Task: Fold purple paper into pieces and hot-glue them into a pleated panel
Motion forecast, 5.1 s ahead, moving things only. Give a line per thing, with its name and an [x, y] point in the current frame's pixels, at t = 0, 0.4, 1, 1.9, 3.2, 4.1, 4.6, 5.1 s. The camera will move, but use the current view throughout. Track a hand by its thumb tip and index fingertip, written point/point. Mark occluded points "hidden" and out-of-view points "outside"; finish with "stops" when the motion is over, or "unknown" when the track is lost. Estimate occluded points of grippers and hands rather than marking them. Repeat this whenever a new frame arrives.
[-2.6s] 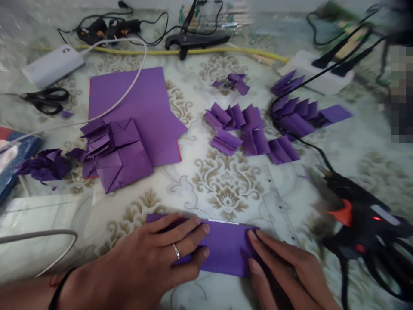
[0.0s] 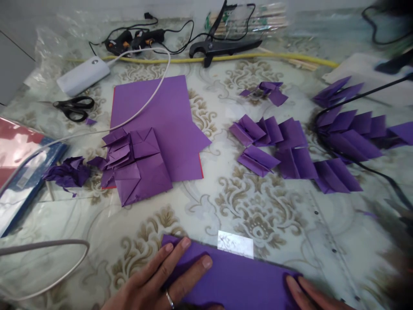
purple paper sheet with lengthwise creases: [232, 280] [228, 278] [222, 284] [216, 277] hidden outside outside outside
left hand: [193, 302]/[228, 301] outside/[236, 309] outside outside unknown

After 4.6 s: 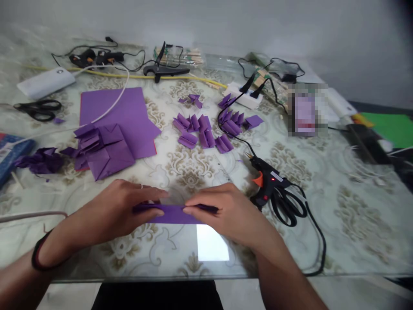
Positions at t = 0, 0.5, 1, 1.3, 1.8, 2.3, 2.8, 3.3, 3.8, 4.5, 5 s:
purple paper sheet with lengthwise creases: [176, 214] [163, 222] [163, 215] [164, 194] [163, 198] [164, 205] [158, 199] [166, 193] [171, 204] [168, 205] [174, 248]
left hand: [162, 210]/[169, 203] [160, 221]/[142, 229] [164, 209]/[144, 225] [166, 192]/[166, 207] [176, 209]/[169, 199] [172, 213]/[167, 206] [171, 195]/[168, 190] [175, 203]/[173, 210] [179, 214]/[173, 221] [170, 199]/[170, 196] [166, 200]/[164, 200]
right hand: [184, 207]/[183, 212] [184, 203]/[185, 208] [198, 185]/[199, 191] [181, 190]/[186, 194] [166, 202]/[180, 208] [206, 168]/[207, 175] [170, 189]/[177, 194] [178, 182]/[185, 187] [209, 166]/[208, 171] [186, 176]/[188, 191] [165, 204]/[177, 217]

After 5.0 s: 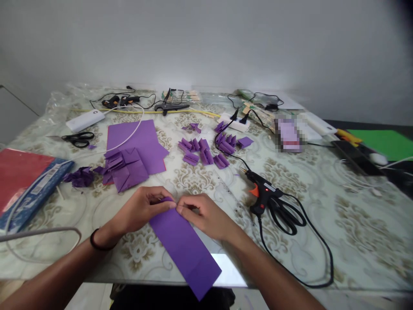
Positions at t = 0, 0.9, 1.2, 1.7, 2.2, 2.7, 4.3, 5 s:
purple paper sheet with lengthwise creases: [184, 245] [168, 210] [177, 213] [168, 210] [165, 200] [175, 206] [178, 220] [171, 189]
left hand: [177, 205]/[174, 206] [157, 177]/[152, 180] [161, 185]/[158, 188] [155, 188]/[155, 190] [154, 184]/[152, 185] [168, 202]/[169, 205] [175, 211]/[162, 219] [152, 184]/[151, 188]
right hand: [176, 209]/[186, 220] [200, 192]/[198, 195] [167, 194]/[171, 197] [181, 205]/[181, 206] [197, 191]/[194, 188] [180, 202]/[179, 208] [184, 215]/[182, 223] [217, 196]/[208, 179]

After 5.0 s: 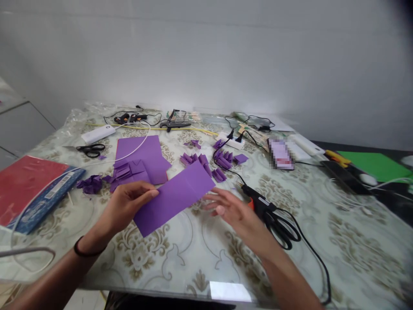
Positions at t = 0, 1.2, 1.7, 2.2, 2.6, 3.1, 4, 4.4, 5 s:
purple paper sheet with lengthwise creases: [174, 197] [177, 220] [174, 238] [174, 238] [173, 237] [172, 228] [173, 226] stops
left hand: [158, 191]/[157, 196] [178, 211]/[171, 221] [167, 212]/[184, 201] [161, 237]/[174, 235] [171, 294]/[170, 253] [159, 247]/[158, 257] [176, 279]/[183, 249] [170, 272]/[182, 246] [169, 264]/[177, 241]
right hand: [215, 205]/[208, 190] [209, 238]/[224, 208] [201, 248]/[194, 248] [199, 253]/[193, 250] [196, 252]/[191, 251] [195, 234]/[200, 246] [194, 230]/[193, 228] [202, 241]/[193, 232] [205, 239]/[193, 228]

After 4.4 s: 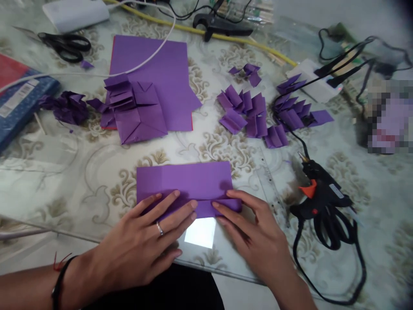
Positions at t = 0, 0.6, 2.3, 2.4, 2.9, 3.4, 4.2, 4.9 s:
purple paper sheet with lengthwise creases: [186, 189] [189, 189] [201, 187] [201, 186] [198, 181] [198, 179] [201, 185] [201, 184]
left hand: [176, 240]/[195, 216] [175, 232]/[190, 209] [182, 238]/[194, 198] [182, 239]/[197, 199] [186, 224]/[203, 197] [183, 216]/[203, 198] [182, 227]/[205, 203] [183, 233]/[206, 204]

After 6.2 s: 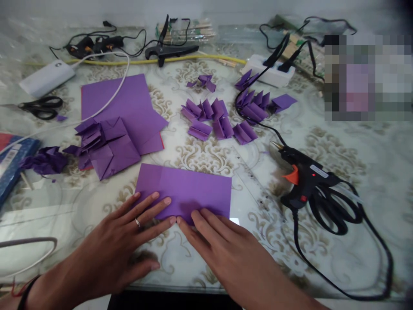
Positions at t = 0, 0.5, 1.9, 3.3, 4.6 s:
purple paper sheet with lengthwise creases: [183, 195] [182, 195] [179, 200] [159, 230] [164, 225]
clear plastic ruler: [252, 180] [252, 180] [252, 180] [245, 183] [194, 221]
left hand: [155, 252]/[175, 219] [151, 246]/[169, 218] [158, 250]/[183, 225] [188, 237]/[199, 199] [197, 239]/[193, 181]
right hand: [206, 242]/[180, 220] [215, 250]/[190, 227] [240, 248]/[223, 239] [250, 192]/[243, 180] [202, 231]/[183, 219]

